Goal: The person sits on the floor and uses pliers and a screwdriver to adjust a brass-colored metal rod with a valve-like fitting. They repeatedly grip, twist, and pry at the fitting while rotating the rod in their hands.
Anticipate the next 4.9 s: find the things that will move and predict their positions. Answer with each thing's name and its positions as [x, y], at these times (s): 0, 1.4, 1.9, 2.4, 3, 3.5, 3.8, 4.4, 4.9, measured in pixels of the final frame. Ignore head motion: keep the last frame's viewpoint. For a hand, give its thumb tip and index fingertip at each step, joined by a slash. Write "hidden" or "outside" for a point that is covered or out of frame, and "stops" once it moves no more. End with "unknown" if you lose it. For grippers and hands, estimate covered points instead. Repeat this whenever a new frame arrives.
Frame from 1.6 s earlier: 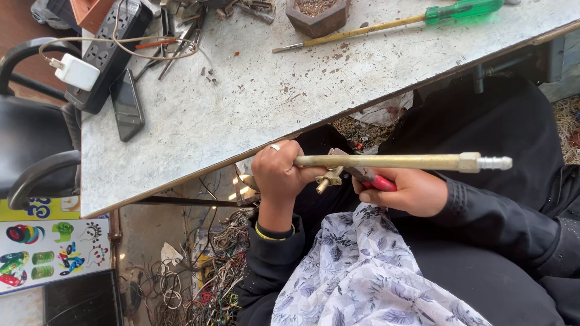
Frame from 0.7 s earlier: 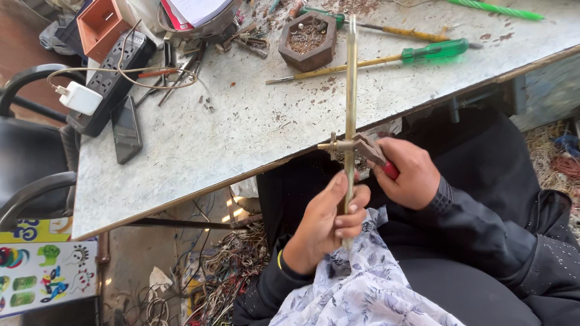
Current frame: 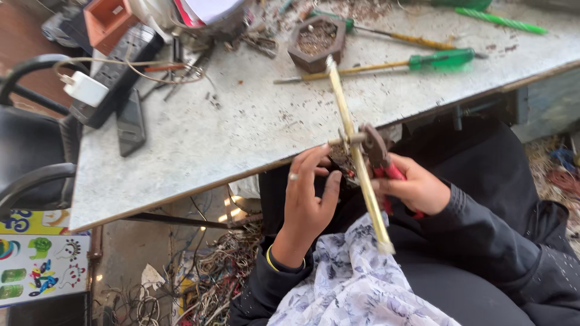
brass rod with valve fitting: [355, 152] [294, 140] [297, 130] [312, 126] [312, 124] [317, 124] stops
red-handled pliers: [386, 165] [379, 154] [350, 100] [359, 90] stops
left hand: [338, 175]/[326, 150] [303, 167]/[325, 176] [301, 166]/[322, 171] [311, 161]/[326, 157] [312, 159]/[329, 152] stops
right hand: [374, 187]/[365, 174] [365, 172]/[368, 137] [332, 109]/[334, 95] [322, 144]/[321, 135] [316, 151]/[318, 134] [320, 146]/[318, 138] [322, 148]/[320, 135] [326, 143]/[320, 135] [326, 149]/[325, 137]

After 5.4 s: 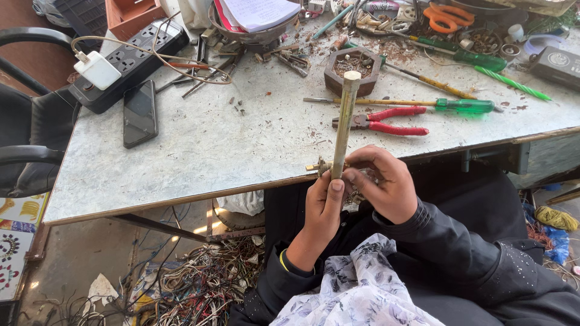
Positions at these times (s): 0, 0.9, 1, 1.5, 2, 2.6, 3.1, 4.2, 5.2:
brass rod with valve fitting: [342, 149] [322, 143] [323, 145] [322, 144] [298, 148] [296, 158] [296, 150] [278, 163] [280, 164]
left hand: [337, 181]/[350, 178] [328, 177]/[340, 184] [330, 180]/[343, 186] [329, 178]/[341, 186] [293, 169]/[318, 190] [290, 178]/[307, 208] [292, 176]/[309, 200] [280, 179]/[301, 199] [281, 181]/[303, 200]
right hand: [347, 174]/[348, 159] [569, 150]/[574, 147] [543, 157]/[545, 152] [524, 157]/[519, 149] [505, 130]/[514, 123] [351, 82]/[349, 80] [380, 59]/[371, 56] [357, 63]/[353, 61] [366, 65]/[353, 68]

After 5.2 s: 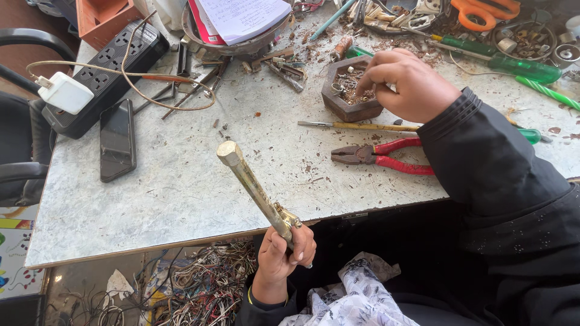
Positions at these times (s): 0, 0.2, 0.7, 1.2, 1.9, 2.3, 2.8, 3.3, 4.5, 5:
right hand: [380, 89]/[364, 92] [392, 78]/[377, 84] [385, 83]/[368, 87] [381, 86]/[364, 90] [390, 75]/[376, 81] [382, 84]/[356, 90] [386, 86]/[363, 92] [383, 86]/[366, 94] [372, 90]/[339, 83] [375, 76]/[349, 67]

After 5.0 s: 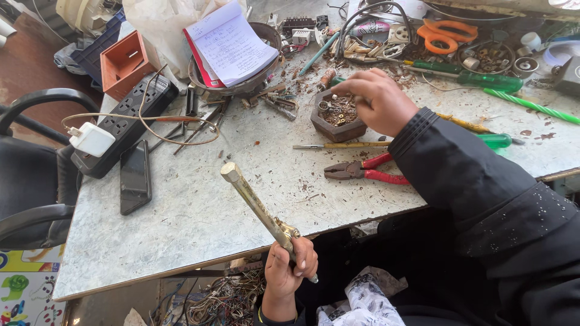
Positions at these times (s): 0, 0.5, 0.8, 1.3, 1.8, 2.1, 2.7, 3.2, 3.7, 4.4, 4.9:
brass rod with valve fitting: [274, 228] [264, 222] [263, 213] [267, 210] [264, 220] [262, 216] [248, 218] [228, 217] [218, 214] [221, 207] [217, 213]
left hand: [275, 250]/[300, 266] [273, 247]/[296, 264] [274, 239]/[295, 253] [269, 231]/[291, 249] [267, 241]/[293, 255] [266, 238]/[293, 252] [257, 242]/[286, 252] [239, 243]/[269, 250] [231, 245]/[265, 252] [231, 232]/[261, 238] [224, 234]/[252, 241]
right hand: [358, 98]/[334, 92] [343, 116]/[328, 109] [464, 99]/[463, 90] outside [555, 175]/[546, 168] [558, 174]/[547, 173] [559, 182]/[551, 180] outside/[573, 182] [572, 187]/[567, 190] outside outside

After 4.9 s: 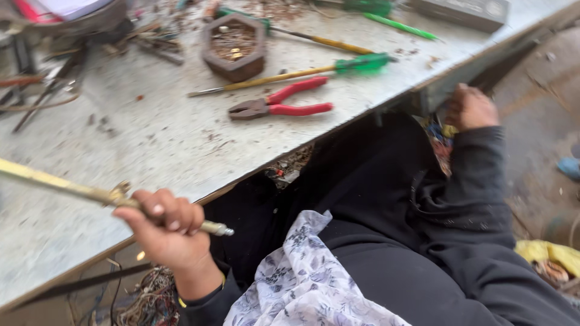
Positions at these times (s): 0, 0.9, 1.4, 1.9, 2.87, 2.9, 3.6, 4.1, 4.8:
brass rod with valve fitting: [95, 195] [106, 192] [103, 190] [108, 189] [115, 187] [116, 187] [121, 186] [119, 188] [151, 174]
left hand: [113, 218]/[156, 217] [121, 212]/[164, 215] [124, 213]/[167, 213] [127, 213]/[169, 213] [127, 209]/[169, 212] [127, 209]/[169, 212] [131, 207]/[172, 210] [131, 209]/[170, 212] [160, 201]/[198, 206]
right hand: [458, 85]/[453, 95] [456, 89]/[464, 103] [461, 81]/[467, 96] [425, 71]/[426, 79] [249, 24]/[232, 20] [250, 22]/[232, 17] [252, 45]/[229, 42] [251, 28]/[227, 27] [298, 107]/[290, 104]

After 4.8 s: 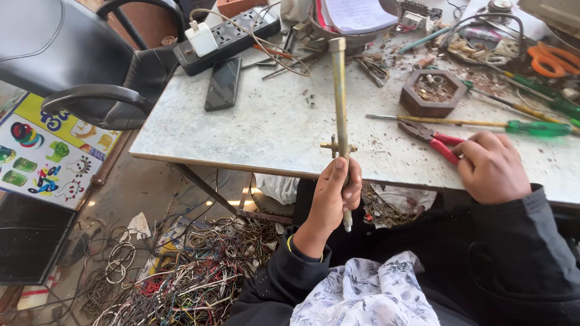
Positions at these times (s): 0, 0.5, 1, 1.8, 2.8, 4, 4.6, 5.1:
brass rod with valve fitting: [343, 140] [374, 145] [394, 147] [374, 166] [383, 156] [404, 182] [420, 186] [417, 187]
red-handled pliers: [437, 140] [433, 148] [490, 192] [442, 254] [433, 233] [466, 224] [462, 227] [466, 230]
left hand: [338, 160]/[354, 181] [363, 179]/[376, 160] [378, 196]/[380, 170] [363, 207]/[382, 189] [375, 202]/[374, 171] [387, 224]/[399, 194] [402, 226]/[401, 192] [395, 230]/[401, 198]
right hand: [463, 158]/[457, 152] [455, 156]/[454, 146] [486, 219]/[479, 189] [454, 297]/[432, 241] [456, 269]/[413, 226] [510, 256]/[454, 212] [487, 266]/[447, 215] [495, 276]/[457, 216]

